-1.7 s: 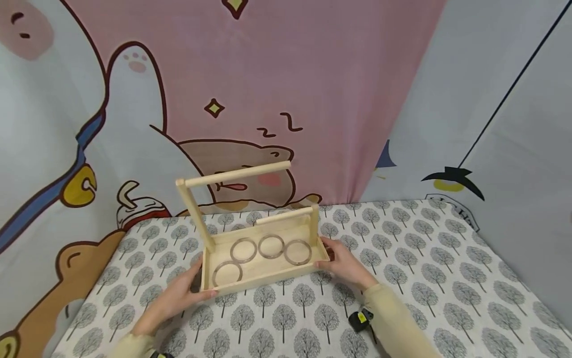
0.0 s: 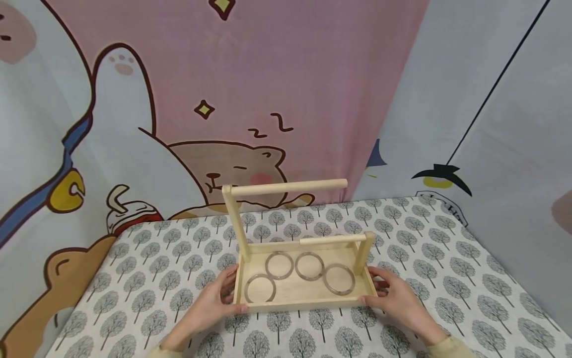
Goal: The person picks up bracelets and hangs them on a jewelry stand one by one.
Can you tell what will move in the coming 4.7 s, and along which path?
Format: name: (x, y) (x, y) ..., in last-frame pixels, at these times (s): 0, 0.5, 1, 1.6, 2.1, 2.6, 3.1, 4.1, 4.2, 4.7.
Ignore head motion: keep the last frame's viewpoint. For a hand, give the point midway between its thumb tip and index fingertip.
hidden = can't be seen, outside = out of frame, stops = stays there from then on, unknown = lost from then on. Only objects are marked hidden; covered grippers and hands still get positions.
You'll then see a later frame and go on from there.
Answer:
left hand: (250, 286) (250, 283) (250, 283) (242, 275) (251, 280) stops
right hand: (370, 285) (368, 279) (369, 280) (365, 272) (339, 272) (300, 269) (287, 264) stops

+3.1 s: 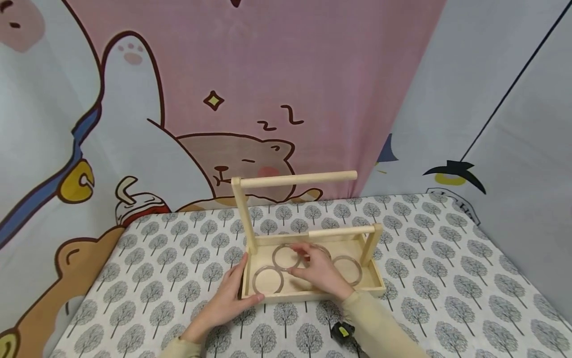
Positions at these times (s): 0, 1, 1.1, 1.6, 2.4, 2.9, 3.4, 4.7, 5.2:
translucent pink bangle: (286, 258) (285, 259) (285, 258) (284, 260) (281, 263) (278, 265) (276, 264) (273, 238) (308, 219)
right hand: (295, 259) (291, 259) (291, 259) (291, 260) (286, 264) (283, 268) (280, 267) (278, 239) (312, 221)

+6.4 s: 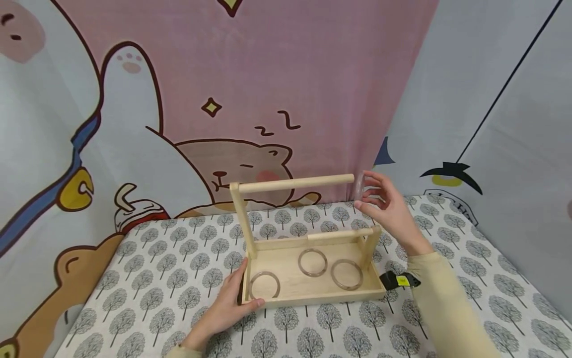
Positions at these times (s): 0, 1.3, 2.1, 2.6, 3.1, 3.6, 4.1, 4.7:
translucent pink bangle: (360, 188) (323, 170) (286, 183) (265, 190) stops
right hand: (366, 188) (329, 169) (289, 182) (269, 189) (270, 190) (278, 187) (296, 198) (306, 222)

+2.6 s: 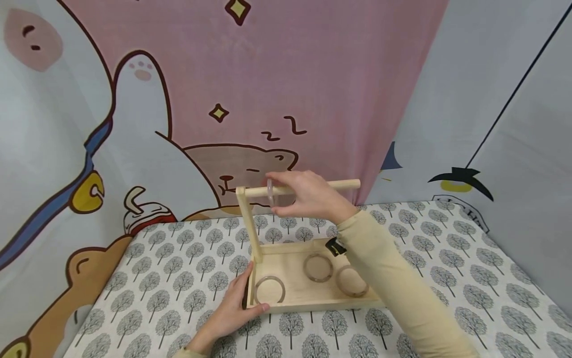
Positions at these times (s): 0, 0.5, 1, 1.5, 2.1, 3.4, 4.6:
right hand: (275, 193) (276, 194) (284, 191) (301, 203) (311, 227) (319, 284) (314, 275)

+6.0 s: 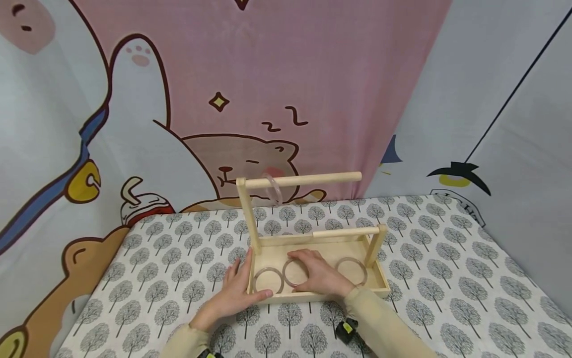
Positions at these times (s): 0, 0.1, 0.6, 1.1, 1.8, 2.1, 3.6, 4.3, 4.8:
translucent pink bangle: (297, 272) (297, 273) (297, 273) (288, 272) (278, 264) (275, 261) (337, 213) (366, 190) (349, 182)
right hand: (296, 273) (297, 274) (296, 275) (287, 275) (276, 267) (275, 262) (340, 212) (371, 188) (354, 180)

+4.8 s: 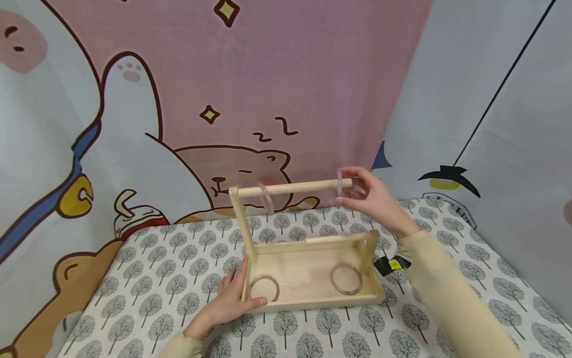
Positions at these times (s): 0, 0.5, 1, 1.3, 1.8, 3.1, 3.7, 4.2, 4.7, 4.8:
translucent pink bangle: (340, 188) (326, 189) (316, 185) (304, 187) (293, 195) stops
right hand: (344, 186) (331, 188) (319, 188) (309, 189) (298, 197) (335, 191) (369, 215) (376, 249) (369, 272) (369, 273)

